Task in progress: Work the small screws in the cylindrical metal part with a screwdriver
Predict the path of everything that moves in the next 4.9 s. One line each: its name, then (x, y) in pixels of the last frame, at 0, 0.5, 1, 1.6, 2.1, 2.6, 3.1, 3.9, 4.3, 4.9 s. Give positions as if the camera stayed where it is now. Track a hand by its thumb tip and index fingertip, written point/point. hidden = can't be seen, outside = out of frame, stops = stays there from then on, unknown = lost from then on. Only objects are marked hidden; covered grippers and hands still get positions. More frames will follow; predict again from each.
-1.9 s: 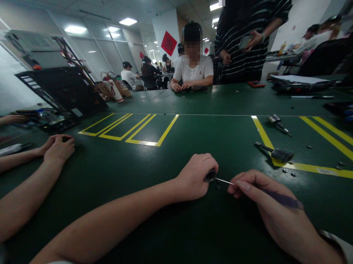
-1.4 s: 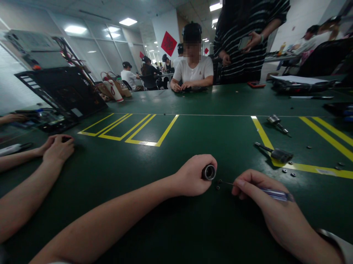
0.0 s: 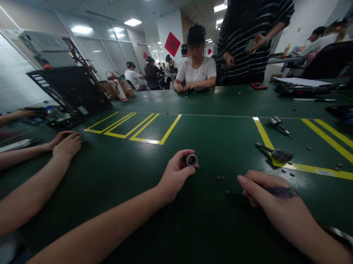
cylindrical metal socket: (190, 160) (209, 189) (207, 190) (204, 188) (202, 187) (203, 183) (206, 183) (206, 189) (205, 191) (204, 181)
purple-handled screwdriver: (265, 193) (273, 216) (250, 233) (243, 233) (265, 213) (259, 183) (257, 186) (249, 225) (244, 228) (255, 182)
small dark nut: (222, 178) (222, 178) (222, 178) (222, 178) (222, 178) (221, 178) (219, 189) hidden hidden hidden
left hand: (195, 168)/(194, 152) (208, 204)/(214, 177) (213, 201)/(210, 182) (209, 194)/(207, 179) (208, 189)/(206, 178) (205, 193)/(205, 174) (208, 188)/(207, 172) (212, 191)/(211, 181) (209, 189)/(211, 181) (208, 190)/(204, 173)
right hand: (236, 177)/(248, 202) (247, 199)/(250, 224) (226, 215)/(226, 236) (226, 219)/(226, 237) (241, 197)/(241, 215) (240, 170)/(240, 184) (241, 170)/(246, 191) (228, 210)/(234, 233) (230, 220)/(233, 244) (235, 170)/(237, 187)

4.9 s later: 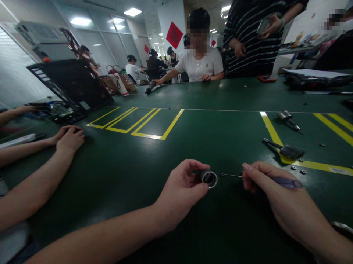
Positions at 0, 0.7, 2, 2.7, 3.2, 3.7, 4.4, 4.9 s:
cylindrical metal socket: (208, 178) (210, 178) (210, 189) (207, 151) (227, 148) (227, 151) (227, 153) (226, 150)
purple-handled screwdriver: (264, 180) (280, 195) (258, 231) (271, 167) (267, 155) (271, 172) (264, 173) (259, 163)
small dark nut: (222, 175) (212, 179) hidden hidden hidden hidden hidden hidden
left hand: (213, 187)/(208, 170) (213, 183)/(214, 168) (209, 185)/(219, 178) (210, 158)/(211, 147) (242, 158)/(233, 151) (241, 155)/(231, 154) (234, 153)/(229, 155) (243, 158)/(231, 155)
right hand: (242, 167)/(244, 185) (259, 179)/(260, 202) (237, 215)/(241, 236) (254, 151)/(259, 166) (283, 145)/(264, 153) (263, 164)/(251, 172) (258, 165)/(246, 169) (269, 156)/(258, 162)

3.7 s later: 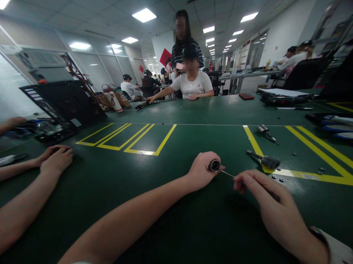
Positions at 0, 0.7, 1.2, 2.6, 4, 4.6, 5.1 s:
cylindrical metal socket: (215, 166) (215, 167) (214, 165) (220, 175) (220, 175) (219, 175) (216, 169)
purple-handled screwdriver: (248, 183) (245, 185) (239, 176) (255, 186) (255, 188) (254, 183) (241, 175)
left hand: (226, 169)/(218, 168) (221, 167)/(217, 169) (228, 172)/(218, 169) (229, 180)/(224, 177) (229, 181)/(224, 177) (229, 181)/(224, 178) (232, 177)/(222, 173)
right hand: (241, 177)/(234, 185) (239, 177)/(231, 182) (246, 169)/(238, 175) (241, 176)/(243, 192) (240, 177)/(242, 193) (241, 170)/(243, 186) (247, 164)/(243, 175)

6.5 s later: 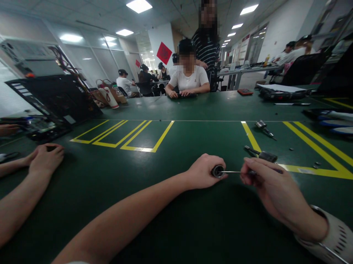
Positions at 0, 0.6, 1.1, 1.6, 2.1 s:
cylindrical metal socket: (218, 171) (215, 167) (216, 166) (217, 189) (206, 206)
left hand: (228, 178)/(222, 174) (230, 175)/(221, 170) (228, 168)/(225, 173) (229, 193)/(226, 194) outside/(237, 250)
right hand: (243, 157)/(242, 171) (251, 156)/(252, 167) (251, 155)/(257, 168) (258, 153)/(270, 169) (254, 152)/(265, 170)

